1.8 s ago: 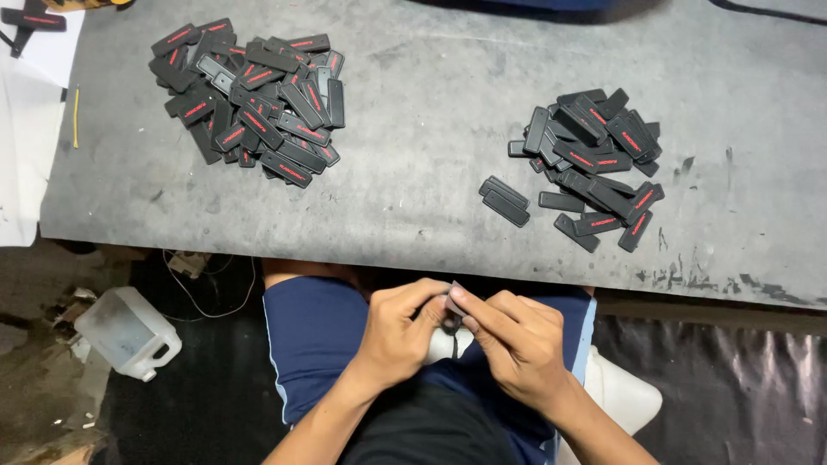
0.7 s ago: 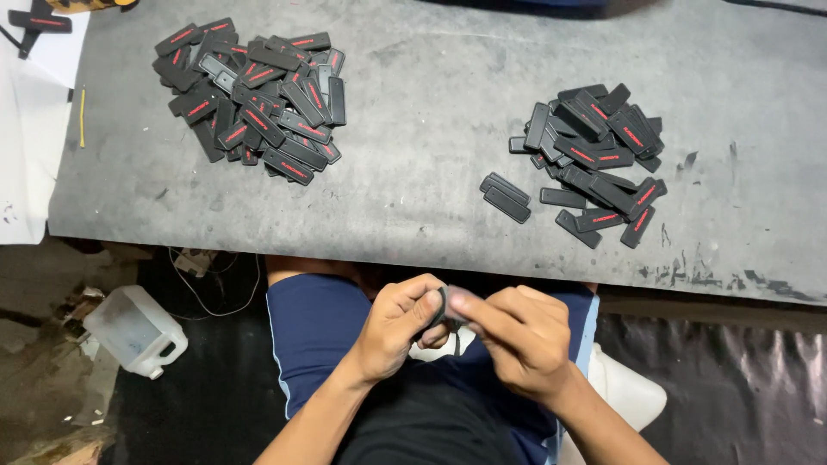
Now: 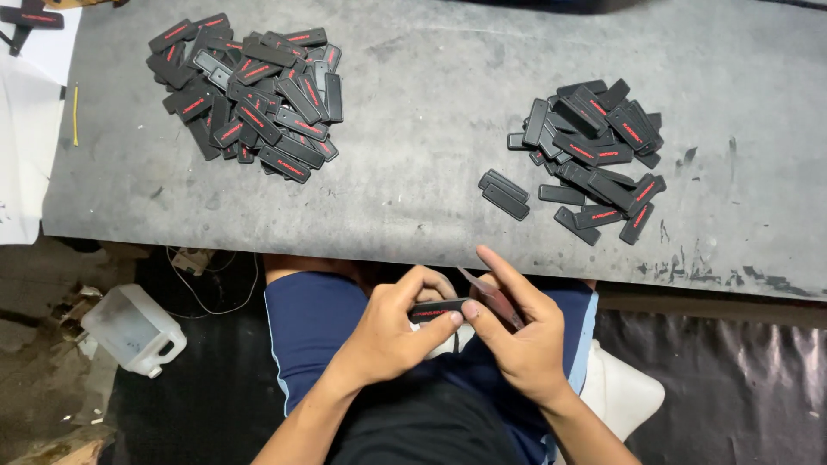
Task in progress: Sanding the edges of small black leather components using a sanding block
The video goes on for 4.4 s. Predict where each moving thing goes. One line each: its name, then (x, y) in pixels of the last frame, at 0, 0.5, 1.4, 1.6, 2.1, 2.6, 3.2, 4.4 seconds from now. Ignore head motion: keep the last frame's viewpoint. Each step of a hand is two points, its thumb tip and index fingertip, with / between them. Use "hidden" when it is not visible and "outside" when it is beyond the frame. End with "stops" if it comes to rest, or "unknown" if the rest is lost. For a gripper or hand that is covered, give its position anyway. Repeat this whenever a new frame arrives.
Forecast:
small sandpaper strip: (491, 297) (464, 298) (425, 307) (426, 307) (456, 255) (495, 226) (519, 209) (459, 261)
black leather tab with red logo: (437, 310) (412, 273) (420, 279) (423, 282) (432, 305) (334, 199) (259, 123) (259, 123)
black leather tab with red logo: (505, 199) (505, 199) (505, 199) (505, 199) (505, 199) (505, 199) (505, 185) (434, 281)
left hand: (458, 317)/(449, 303) (400, 248)/(416, 290) (415, 255)/(422, 291) (418, 258)/(422, 296) (426, 273)/(430, 316) (344, 203)/(341, 199) (300, 150)/(281, 133) (437, 239)/(446, 272)
right hand: (467, 305)/(483, 250) (466, 319)/(463, 284) (449, 314)/(425, 302) (449, 316)/(426, 302) (466, 259)/(451, 243) (502, 240)/(496, 213) (517, 215)/(526, 196) (465, 274)/(457, 247)

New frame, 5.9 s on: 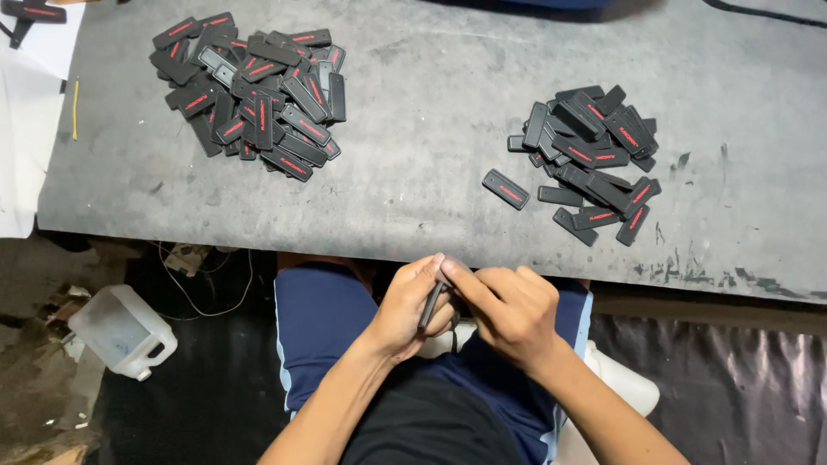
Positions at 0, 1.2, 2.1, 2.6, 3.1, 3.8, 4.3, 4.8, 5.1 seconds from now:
small sandpaper strip: (448, 273) (423, 333) (455, 278) (425, 329) (425, 319) (455, 267) (462, 272) stops
black leather tab with red logo: (430, 305) (440, 294) (432, 311) (441, 290) (440, 285) (434, 303) (435, 304) (439, 312) (441, 311)
right hand: (477, 290)/(451, 265) (443, 343)/(423, 326) (475, 302)/(454, 272) (441, 338)/(423, 322) (442, 338)/(420, 317) (473, 288)/(454, 261) (481, 295)/(463, 263) (487, 297)/(463, 267) (475, 296)/(464, 265)

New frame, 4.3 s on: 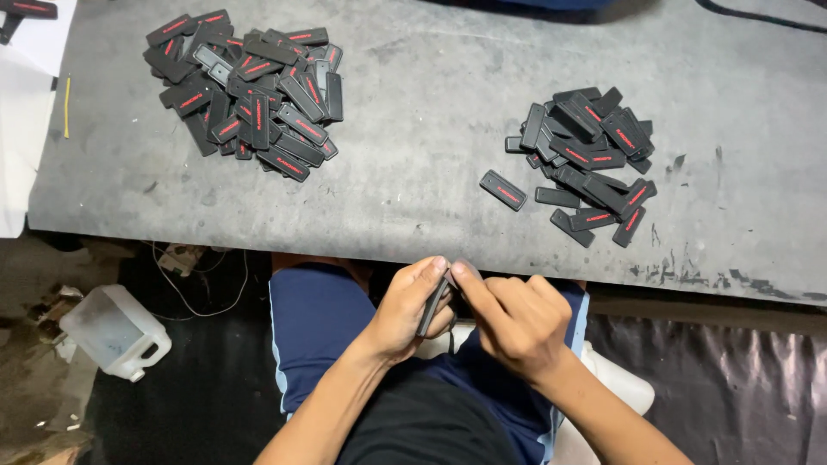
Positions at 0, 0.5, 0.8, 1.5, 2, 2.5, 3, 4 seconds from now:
small sandpaper strip: (460, 274) (461, 276) (464, 273) (449, 340) (471, 294) (462, 285) (457, 285) (454, 291)
black leather tab with red logo: (433, 306) (436, 314) (439, 313) (431, 298) (444, 294) (443, 293) (440, 292) (433, 298)
left hand: (442, 258)/(435, 290) (445, 265)/(454, 293) (449, 265)/(454, 291) (434, 255)/(438, 292) (454, 292)/(460, 298) (450, 287)/(454, 290) (450, 288)/(457, 291) (453, 296)/(454, 306)
right hand: (480, 297)/(461, 265) (486, 299)/(461, 269) (474, 298)/(462, 268) (463, 358)/(449, 336) (478, 314)/(476, 287) (473, 306)/(463, 277) (469, 303)/(459, 277) (470, 309)/(454, 282)

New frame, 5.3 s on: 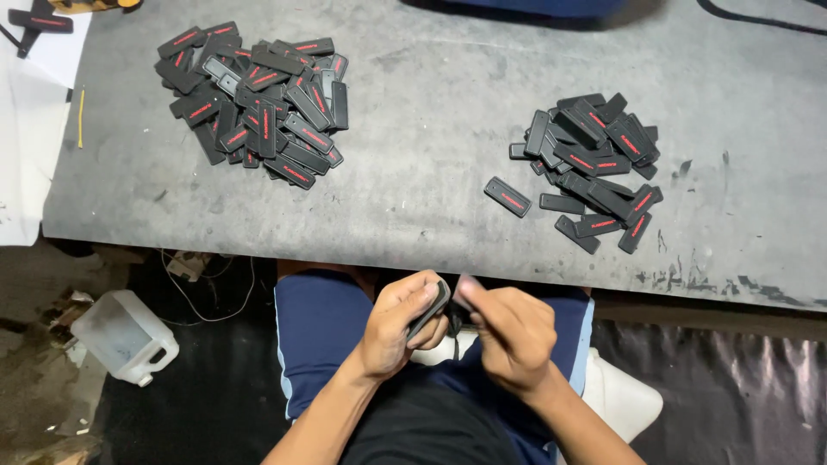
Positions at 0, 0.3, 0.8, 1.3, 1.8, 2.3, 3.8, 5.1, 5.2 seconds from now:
small sandpaper strip: (463, 292) (458, 301) (451, 284) (453, 298) (457, 303) (458, 310) (423, 329) (429, 303) (419, 329)
black leather tab with red logo: (430, 309) (431, 309) (434, 318) (440, 317) (444, 313) (429, 295) (428, 292) (426, 305) (428, 298)
left hand: (433, 285)/(436, 311) (434, 290)/(444, 314) (439, 299)/(431, 326) (436, 302)/(446, 318) (451, 307)/(457, 315) (429, 290)/(439, 302) (427, 258)/(433, 296) stops
right hand: (476, 309)/(467, 287) (470, 318)/(460, 295) (465, 300)/(452, 281) (460, 325)/(455, 297) (469, 324)/(459, 295) (472, 331)/(460, 305) (453, 342)/(424, 326) (451, 319)/(428, 300) (442, 345)/(419, 325)

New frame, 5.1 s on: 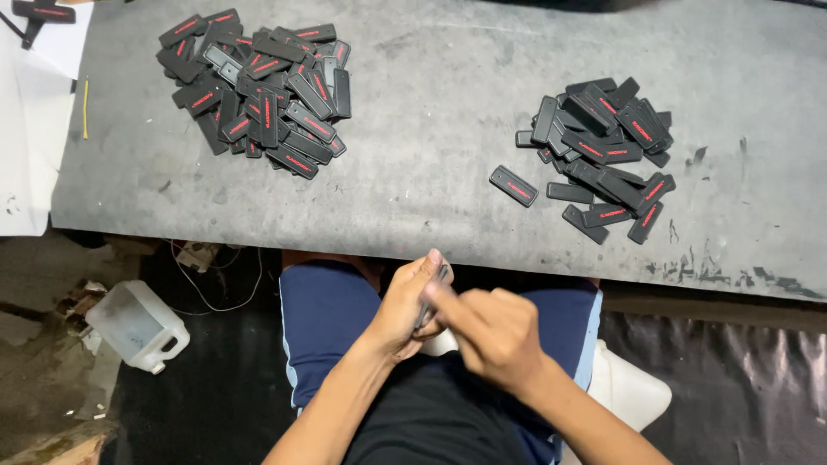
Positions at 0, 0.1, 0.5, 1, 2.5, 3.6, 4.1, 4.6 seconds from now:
small sandpaper strip: (433, 294) (422, 321) (446, 269) (422, 323) (420, 329) (420, 324) (421, 327) (447, 274)
right hand: (455, 311)/(431, 292) (445, 338)/(421, 317) (460, 284)/(447, 264) (453, 341)/(420, 315) (444, 350)/(418, 324) (448, 343)/(418, 316) (449, 353)/(420, 324) (468, 298)/(446, 269)

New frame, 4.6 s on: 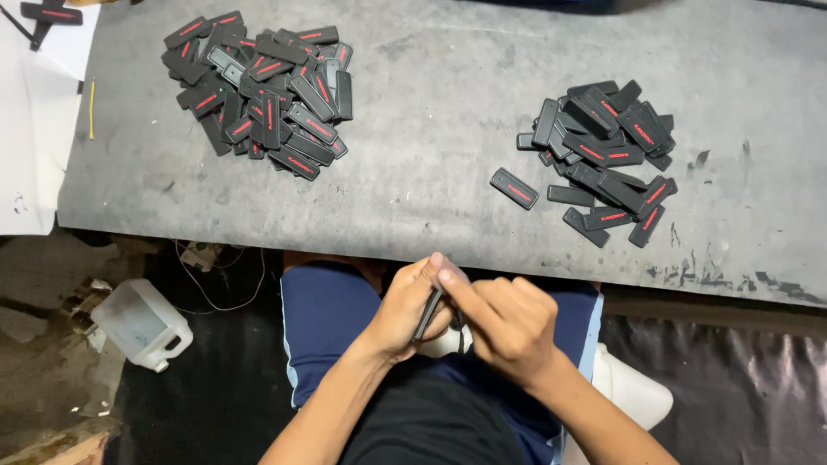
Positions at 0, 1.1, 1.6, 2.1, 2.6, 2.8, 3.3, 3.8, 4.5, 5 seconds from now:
small sandpaper strip: (446, 276) (485, 253) (461, 289) (465, 292) (467, 291) (463, 291) (457, 293) (454, 292) (510, 276) (507, 297)
black leather tab with red logo: (428, 313) (422, 289) (440, 299) (446, 301) (446, 295) (442, 291) (425, 276) (436, 296) (447, 306) (443, 300)
left hand: (437, 254)/(453, 294) (416, 250)/(429, 266) (459, 298)/(462, 297) (461, 297)/(465, 299) (454, 289)/(461, 291) (447, 282)/(452, 287) (431, 269)/(436, 274) (445, 294)/(451, 299) (470, 309)/(463, 314) (467, 309)/(460, 301)
right hand: (466, 301)/(445, 272) (498, 270)/(481, 251) (473, 306)/(463, 281) (475, 310)/(465, 284) (478, 309)/(468, 286) (474, 311)/(463, 288) (473, 311)/(458, 290) (466, 310)/(455, 288) (502, 292)/(499, 243) (480, 307)/(493, 260)

